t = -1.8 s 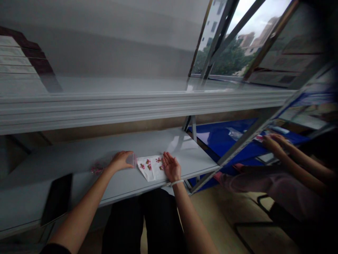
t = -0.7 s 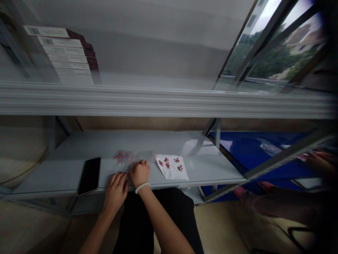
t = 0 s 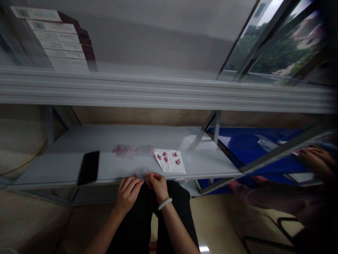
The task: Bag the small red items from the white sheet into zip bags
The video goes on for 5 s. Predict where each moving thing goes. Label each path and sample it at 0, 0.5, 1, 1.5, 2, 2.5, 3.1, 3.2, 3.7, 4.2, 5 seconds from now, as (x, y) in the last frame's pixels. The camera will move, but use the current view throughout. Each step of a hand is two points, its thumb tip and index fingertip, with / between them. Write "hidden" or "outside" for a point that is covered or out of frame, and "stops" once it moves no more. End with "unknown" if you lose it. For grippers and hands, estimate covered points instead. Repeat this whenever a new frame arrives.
clear zip bag with red seal: (139, 174) (150, 178) (159, 181) (160, 184) (161, 184) (162, 186) (161, 184) (162, 185) (163, 187) (165, 187) (159, 184)
left hand: (138, 185)/(143, 181) (152, 177)/(150, 181) (159, 182)/(158, 189) (161, 188)/(161, 191) (165, 193)/(163, 169) (164, 190)/(166, 174) (163, 188)/(166, 173) (163, 189)/(168, 174) (166, 191)/(171, 177) (168, 193)/(173, 177) (166, 189)/(163, 176)
right hand: (147, 173)/(146, 179) (153, 178)/(154, 182) (159, 184)/(161, 188) (166, 186)/(164, 188) (166, 186)/(165, 186) (166, 184)/(167, 186) (168, 184)/(164, 185) (168, 186)/(163, 185) (168, 190)/(167, 182) (168, 191)/(168, 181) (170, 177)/(170, 178)

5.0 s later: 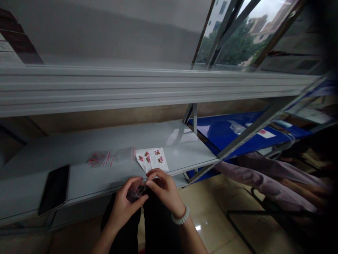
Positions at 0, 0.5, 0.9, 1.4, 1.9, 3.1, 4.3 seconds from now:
clear zip bag with red seal: (136, 190) (124, 195) (127, 185) (134, 173) (136, 167) hidden hidden
left hand: (145, 194)/(142, 180) (134, 199)/(129, 184) (134, 188)/(131, 174) (137, 181)/(139, 170) (140, 172)/(140, 163) (142, 170)/(142, 159) (144, 168)/(144, 158)
right hand: (147, 180)/(147, 181) (143, 170)/(142, 169) (141, 178)/(137, 176) (151, 180)/(143, 178) (148, 158)/(144, 151) stops

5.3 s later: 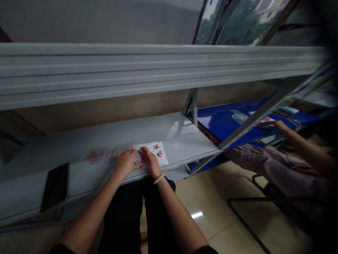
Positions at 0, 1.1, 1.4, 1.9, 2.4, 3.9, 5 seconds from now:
clear zip bag with red seal: (136, 159) (125, 166) (124, 175) (130, 177) (131, 181) (120, 176) (137, 154)
left hand: (140, 166)/(137, 155) (133, 167)/(125, 156) (129, 178)/(121, 162) (123, 179)/(125, 180) (125, 176)/(126, 177) (107, 172)/(113, 174) (135, 153)/(142, 153)
right hand: (148, 151)/(143, 147) (132, 169)/(135, 162) (133, 175)/(134, 175) (140, 174)/(139, 174) (142, 177)/(141, 173) (129, 173)/(129, 177) (146, 164)/(145, 162)

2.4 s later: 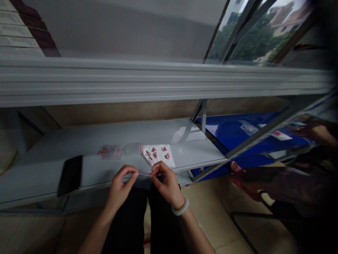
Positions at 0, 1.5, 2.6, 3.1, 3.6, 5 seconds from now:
clear zip bag with red seal: (143, 178) (131, 171) (146, 154) (133, 148) stops
left hand: (137, 172)/(137, 173) (121, 166)/(126, 169) (144, 153)/(150, 153) (141, 167)/(148, 166) (143, 169)/(149, 168) (114, 174)/(116, 166)
right hand: (153, 175)/(152, 171) (141, 170)/(141, 174) (154, 165)/(153, 163) (160, 168)/(156, 167) (160, 165)/(156, 162) (119, 173)/(114, 161)

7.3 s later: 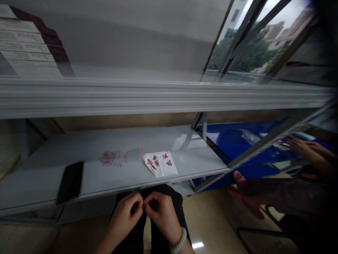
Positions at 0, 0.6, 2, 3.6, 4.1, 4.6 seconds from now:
clear zip bag with red seal: (143, 200) (147, 196) (156, 172) hidden (162, 166) (160, 164)
left hand: (140, 203)/(141, 209) (142, 202)/(142, 208) (162, 177)/(161, 165) (164, 165)/(165, 160) (162, 169)/(163, 162) (161, 170)/(160, 162)
right hand: (145, 204)/(143, 207) (156, 198)/(155, 199) (182, 163)/(173, 161) (172, 157)/(162, 154) unknown

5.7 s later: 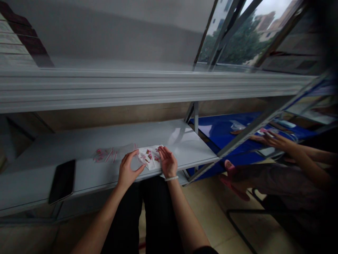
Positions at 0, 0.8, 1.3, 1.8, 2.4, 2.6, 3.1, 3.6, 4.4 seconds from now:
clear zip bag with red seal: (136, 163) (133, 170) (134, 178) (125, 187) (121, 195) (122, 195) (125, 194) (126, 157) (128, 149)
left hand: (143, 163)/(139, 151) (140, 173)/(128, 160) (128, 173)/(128, 173) (126, 186)/(126, 183) (120, 185)/(119, 190) (116, 185)/(116, 189) (118, 187)/(118, 190) (112, 168)/(115, 161) (105, 157)/(112, 148)
right hand: (172, 152)/(165, 148) (146, 166)/(144, 169) (144, 173)/(142, 175) (133, 180)/(128, 183) (132, 183)/(126, 188) (130, 185)/(127, 189) (135, 186)/(131, 189) (133, 167)/(131, 167) (133, 145)/(134, 144)

